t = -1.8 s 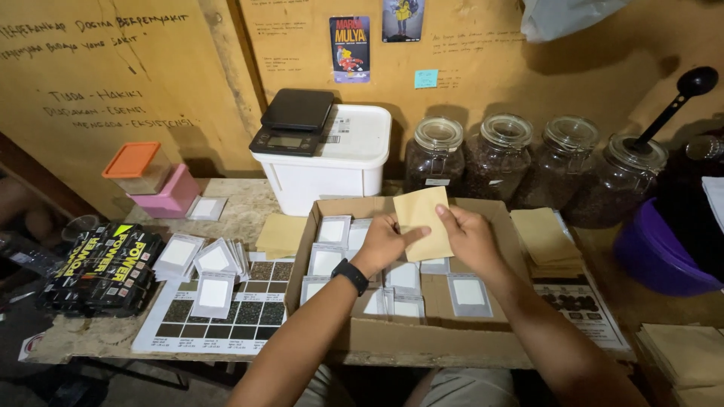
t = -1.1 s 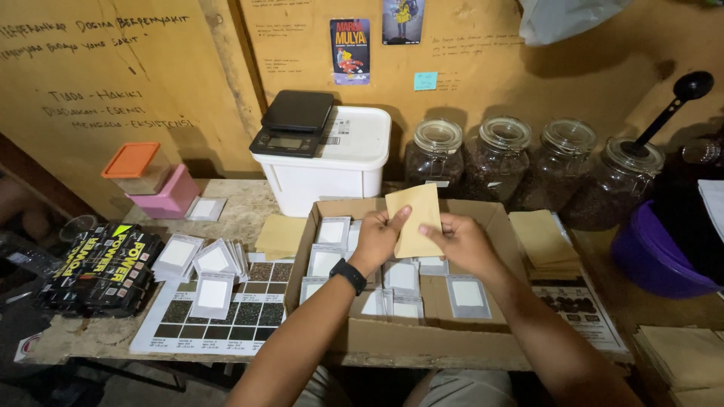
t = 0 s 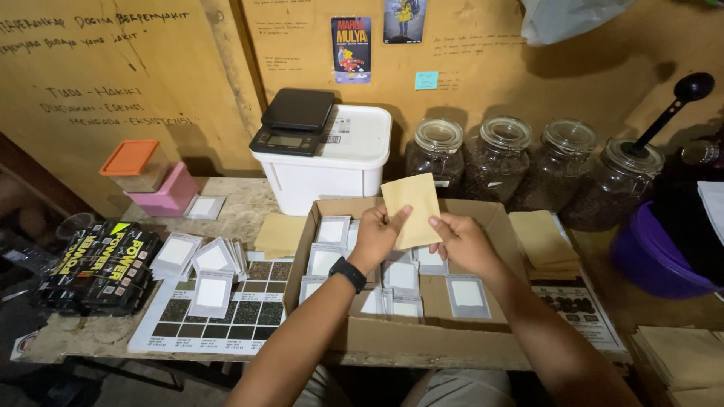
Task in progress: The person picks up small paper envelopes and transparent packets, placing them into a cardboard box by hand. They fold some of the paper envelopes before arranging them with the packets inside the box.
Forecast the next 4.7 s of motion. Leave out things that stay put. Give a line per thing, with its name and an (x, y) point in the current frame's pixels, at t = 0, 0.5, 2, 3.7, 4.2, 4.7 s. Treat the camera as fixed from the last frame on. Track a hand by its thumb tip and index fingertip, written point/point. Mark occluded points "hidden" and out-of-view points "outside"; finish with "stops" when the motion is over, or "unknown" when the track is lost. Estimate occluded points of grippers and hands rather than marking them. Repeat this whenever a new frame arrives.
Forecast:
brown paper envelope: (412, 210) (424, 204) outside outside stops
left hand: (410, 208)/(410, 210) (415, 208)/(421, 216) (431, 256)/(419, 268) unknown
right hand: (435, 219)/(425, 232) (437, 213)/(435, 215) outside (556, 272)/(556, 261) (528, 257)/(544, 243) (531, 259)/(552, 242)

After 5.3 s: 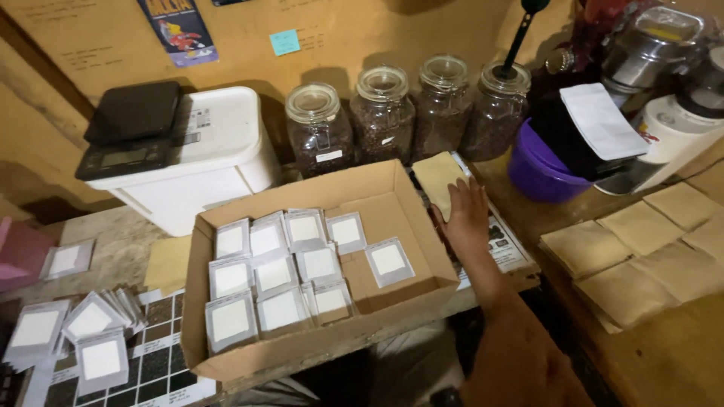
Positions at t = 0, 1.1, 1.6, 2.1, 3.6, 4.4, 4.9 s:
brown paper envelope: (442, 182) (435, 182) (406, 184) (339, 214) (292, 214) (271, 215) (266, 216)
left hand: (557, 344)/(521, 313) outside/(453, 397) (320, 219)/(317, 199) (303, 209)/(296, 195) (304, 225)/(305, 225) (297, 234)/(297, 235) (300, 234)/(301, 239)
right hand: (434, 204)/(450, 188) (440, 208)/(436, 214) (448, 177)/(440, 169) (361, 215)/(379, 172) (309, 233)/(305, 222) (311, 233)/(302, 233) (310, 233)/(301, 212)

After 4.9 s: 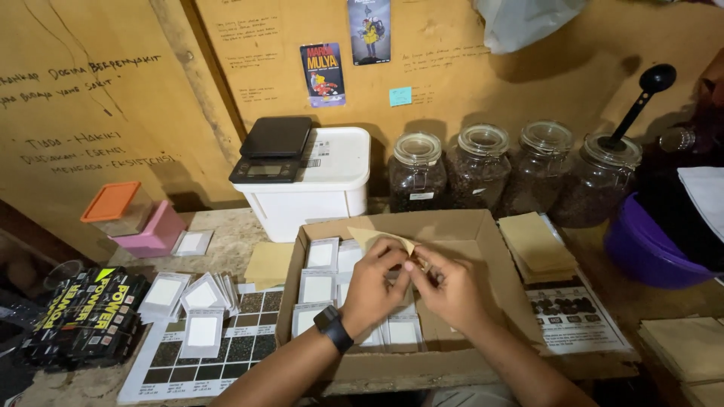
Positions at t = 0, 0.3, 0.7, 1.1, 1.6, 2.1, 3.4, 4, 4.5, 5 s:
brown paper envelope: (382, 240) (394, 232) (397, 242) (388, 260) (400, 253) (387, 277) (360, 286) stops
translucent white filter packet: hidden hidden hidden hidden hidden hidden (420, 270) (425, 260) (427, 267) (439, 252)
left hand: (409, 262)/(409, 267) (417, 260)/(410, 246) (363, 209)/(367, 203) (369, 230)/(364, 213) (389, 255)/(349, 220) (367, 270)/(339, 243) (323, 273)/(345, 268) (325, 271)/(347, 265) (324, 272)/(343, 267) (324, 274)/(342, 270)
right hand: (416, 263)/(411, 242) (432, 250)/(424, 242) (431, 260)/(419, 258) (403, 296)/(396, 276) (403, 307)/(399, 267) (397, 340)/(384, 287) (422, 288)/(425, 274) (435, 265)/(425, 244) (439, 273)/(427, 257) (455, 239)/(437, 235)

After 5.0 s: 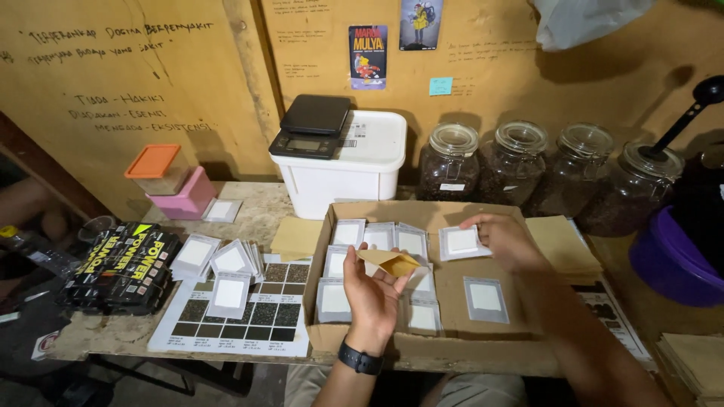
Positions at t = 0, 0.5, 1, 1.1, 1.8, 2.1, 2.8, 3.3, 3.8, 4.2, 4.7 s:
translucent white filter packet: (463, 242) (450, 280) (457, 243) (460, 235) (468, 238) (447, 268) (417, 264) (419, 268) (417, 266) (412, 269) hidden
left hand: (353, 248)/(369, 247) (355, 247)/(369, 246) (355, 249)/(370, 246) (355, 250)/(365, 250) (355, 249)/(363, 245) (353, 250)/(360, 249) (357, 248)/(358, 235) (354, 249)/(356, 235) (356, 247)/(360, 233) (356, 249)/(368, 242) (363, 247)/(382, 240)
right hand: (479, 232)/(461, 226) (444, 273)/(443, 249) (457, 238)/(448, 229) (462, 223)/(453, 220) (468, 240)/(463, 228) (438, 275)/(432, 261) (445, 287)/(425, 264) (440, 279)/(425, 264) (438, 277)/(425, 265) (430, 275)/(427, 269) (410, 287)/(413, 274)

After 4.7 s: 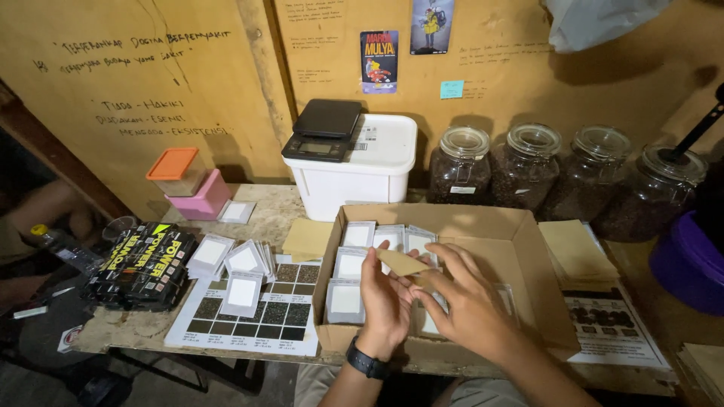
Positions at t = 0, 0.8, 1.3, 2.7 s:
brown paper envelope: (402, 262) (458, 257) (457, 271) (449, 298)
left hand: (371, 250)/(391, 243) (418, 256)/(435, 257) (456, 285)/(456, 261) (416, 256)/(432, 266)
right hand: (417, 290)/(420, 278) (469, 258)/(491, 223) (470, 256)/(492, 227) (468, 309)/(476, 328)

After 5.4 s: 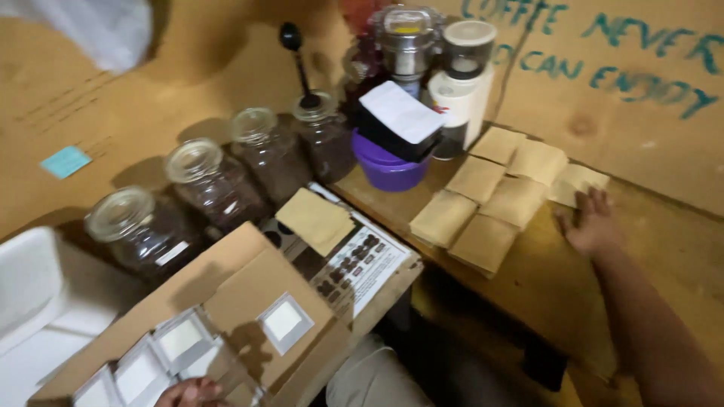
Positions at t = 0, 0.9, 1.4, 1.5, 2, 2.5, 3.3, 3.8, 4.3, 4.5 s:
brown paper envelope: (579, 185) (535, 203) hidden hidden hidden hidden hidden hidden hidden hidden
brown paper envelope: (313, 218) (313, 218) (307, 215) (305, 215) (298, 203) (242, 289) (160, 318) (166, 353) (178, 352) (182, 349)
left hand: (192, 381)/(204, 381) (199, 386)/(213, 381) (200, 382)/(214, 375) (202, 382)/(214, 376) (205, 386)/(219, 379) (177, 393)/(165, 371) (134, 353)/(134, 360) (158, 364)/(162, 368) (162, 370)/(169, 366) (167, 369)/(173, 361)
right hand: (558, 210)/(579, 192) (314, 243)/(312, 224) (313, 238)/(320, 236) (301, 226)/(325, 246) (323, 205)/(329, 219) (251, 266)/(228, 269) (165, 341)/(146, 300) (174, 380)/(169, 355) (177, 379)/(171, 362) (182, 375)/(174, 360)

